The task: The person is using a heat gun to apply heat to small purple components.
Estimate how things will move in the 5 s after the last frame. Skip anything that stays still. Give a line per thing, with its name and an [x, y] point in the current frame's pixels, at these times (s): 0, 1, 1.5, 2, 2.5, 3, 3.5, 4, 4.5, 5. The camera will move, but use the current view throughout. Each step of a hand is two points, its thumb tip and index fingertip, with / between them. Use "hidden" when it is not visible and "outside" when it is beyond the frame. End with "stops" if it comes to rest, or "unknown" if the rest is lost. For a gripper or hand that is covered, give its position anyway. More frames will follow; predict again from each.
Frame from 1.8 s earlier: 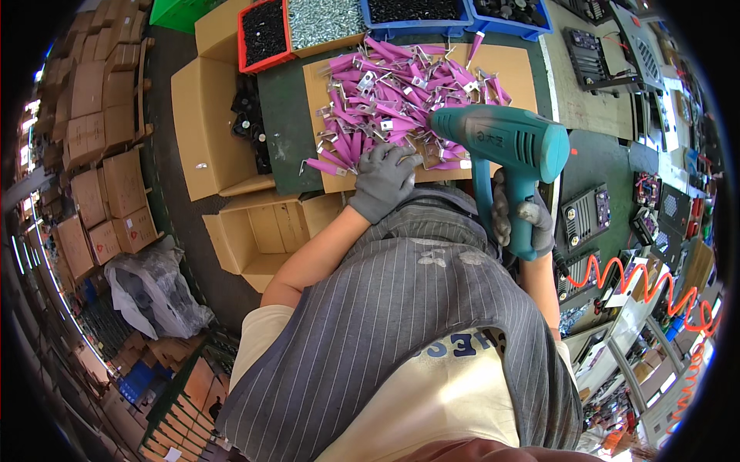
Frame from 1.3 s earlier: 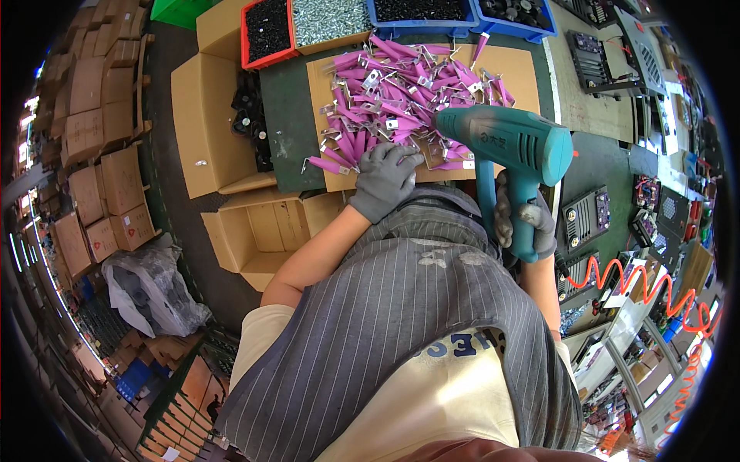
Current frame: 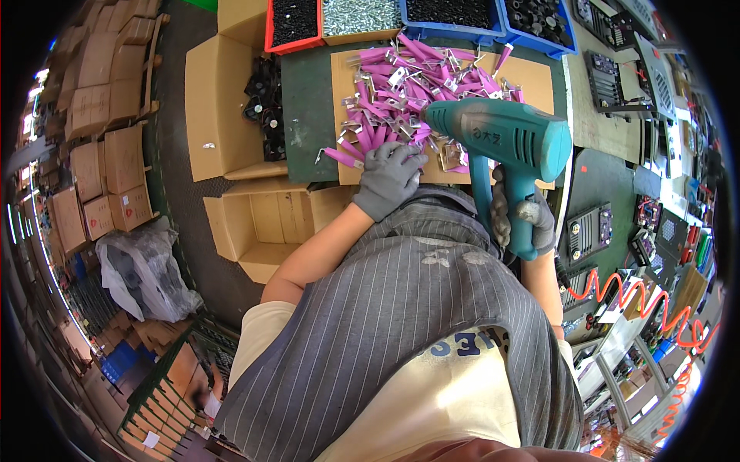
teal heat gun: [509, 135] [508, 141] [506, 150] [529, 160] [558, 164] [548, 155] [550, 148] [554, 169] [565, 174] [585, 153]
left hand: [419, 176]/[426, 158] [406, 176]/[413, 157] [406, 178]/[415, 161] [405, 177]/[415, 160] [415, 179]/[425, 163] [422, 180]/[431, 163] [425, 178]/[434, 161] [432, 177]/[443, 162] [457, 168]/[473, 150] [491, 166]/[503, 145]
right hand: [527, 210]/[496, 173] [525, 213]/[500, 177] [524, 222]/[498, 186] [531, 229]/[509, 190] [558, 225]/[541, 189] [554, 219]/[530, 183] [558, 212]/[532, 176] [561, 229]/[543, 198] [568, 235]/[550, 202] [587, 205]/[569, 171]

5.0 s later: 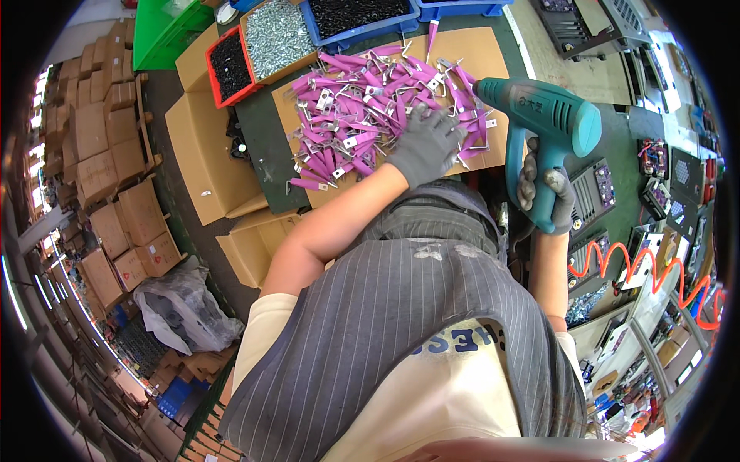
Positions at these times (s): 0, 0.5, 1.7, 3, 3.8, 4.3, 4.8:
teal heat gun: [543, 114] hidden [551, 127] [546, 125] [540, 81] stops
left hand: [454, 154]/[462, 128] [444, 158]/[457, 135] [454, 149]/[467, 123] [425, 113]/[429, 91] [442, 141]/[450, 114] [442, 148]/[454, 123] [444, 147]/[455, 122]

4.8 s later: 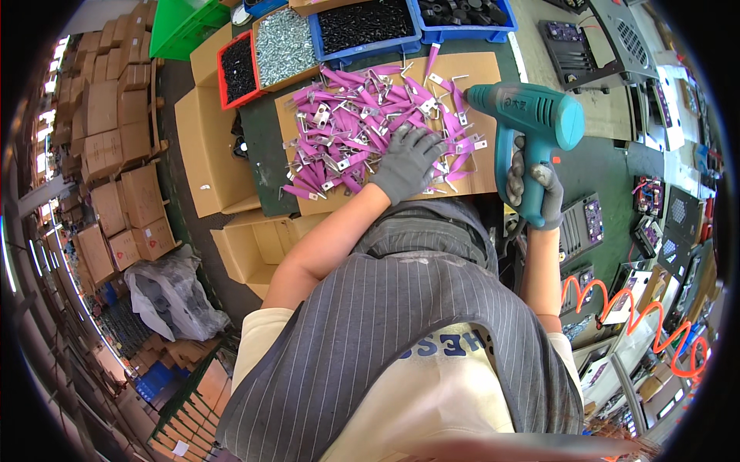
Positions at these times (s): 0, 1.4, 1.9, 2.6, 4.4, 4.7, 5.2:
teal heat gun: [531, 111] [539, 128] [556, 148] [531, 127] [519, 126] [528, 133] [545, 152]
left hand: [434, 169]/[447, 145] [429, 68]/[420, 62] [443, 100]/[444, 82] [417, 137]/[418, 122] [390, 203]/[389, 177] [396, 182]/[402, 162] [434, 114]/[447, 110]
right hand: [541, 168]/[520, 138] [549, 189]/[527, 156] [562, 210]/[541, 177] [543, 190]/[520, 159] [534, 194]/[510, 160] [541, 200]/[519, 166] [552, 217]/[533, 183]

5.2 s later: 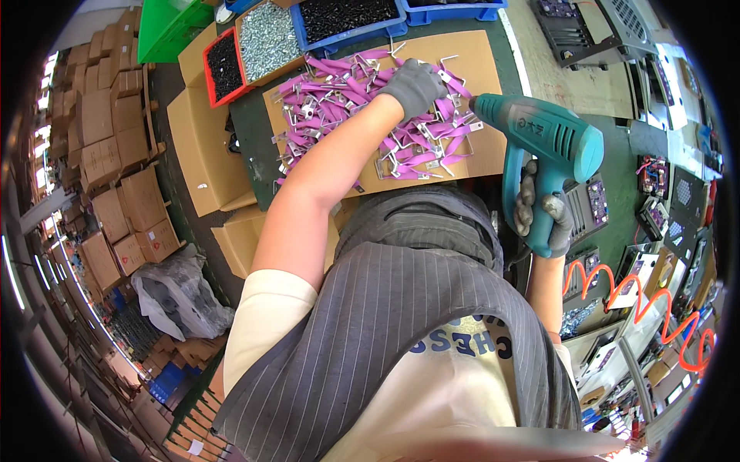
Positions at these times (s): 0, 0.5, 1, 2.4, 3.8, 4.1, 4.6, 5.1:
teal heat gun: [543, 132] [547, 130] [527, 118] [486, 141] [485, 135] [488, 136] [511, 142] [523, 147]
purple-sleeved metal handle: hidden [398, 64] [235, 139] [257, 156] [272, 138] [276, 135] [253, 129] hidden
left hand: [427, 97]/[441, 93] [403, 86]/[416, 75] [254, 141]/[250, 129] [263, 152]/[266, 146] [267, 150]/[260, 141] [259, 149]/[258, 135] [252, 140]/[254, 136] [380, 103]/[379, 76]
right hand: [553, 200]/[532, 164] [555, 195]/[535, 160] [547, 189]/[526, 150] [494, 225]/[486, 178] [497, 224]/[488, 170] [499, 226]/[491, 172] [518, 232]/[505, 181] [524, 228]/[510, 180]

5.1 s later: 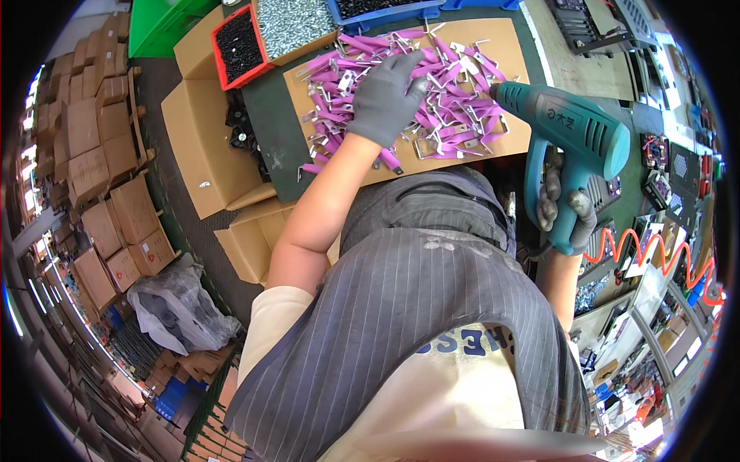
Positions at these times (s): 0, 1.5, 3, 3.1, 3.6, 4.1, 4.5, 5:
teal heat gun: [570, 125] [548, 85] [514, 63] [511, 62] [513, 63] [501, 59] [499, 63] [523, 68]
left hand: [424, 81]/[422, 54] [443, 149]/[443, 131] [436, 150]/[436, 132] [436, 150]/[436, 132] [434, 150]/[434, 133] [434, 151]/[433, 133] [434, 150]/[432, 133] [417, 81]/[408, 66]
right hand: [580, 197]/[557, 156] [581, 147]/[547, 119] [550, 123]/[515, 98] [546, 123]/[512, 98] [552, 125]/[515, 100] [546, 121]/[509, 96] [545, 125]/[505, 102] [562, 134]/[525, 107]

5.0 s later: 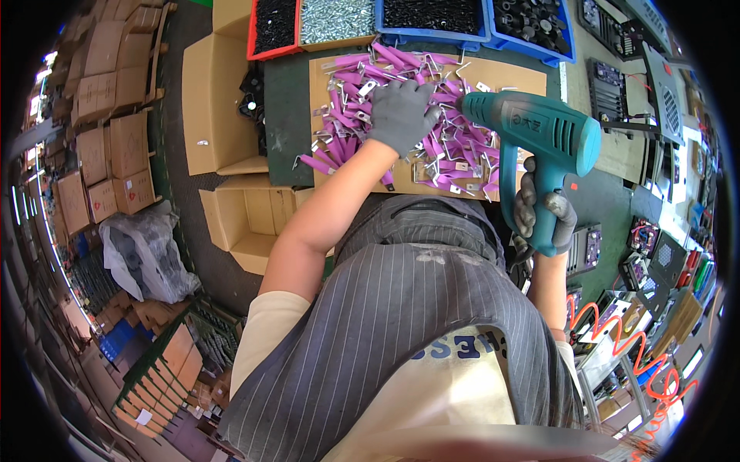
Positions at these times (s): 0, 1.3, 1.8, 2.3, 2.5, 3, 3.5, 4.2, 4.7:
teal heat gun: [540, 127] [518, 121] [511, 119] [514, 134] [505, 146] [502, 151] [514, 145] [501, 75] [476, 70]
left hand: [436, 105]/[432, 88] [420, 180]/[423, 168] [414, 180]/[418, 169] [413, 183]/[417, 171] [413, 184]/[418, 173] [414, 186]/[418, 176] [413, 187]/[416, 176] [414, 187]/[417, 177] [406, 185]/[408, 173]
right hand: [556, 199]/[530, 162] [537, 191]/[509, 155] [531, 191]/[503, 155] [531, 211]/[503, 173] [523, 220]/[498, 183] [520, 225]/[494, 186] [527, 221]/[504, 181] [527, 141]/[494, 109] [513, 132]/[476, 108]

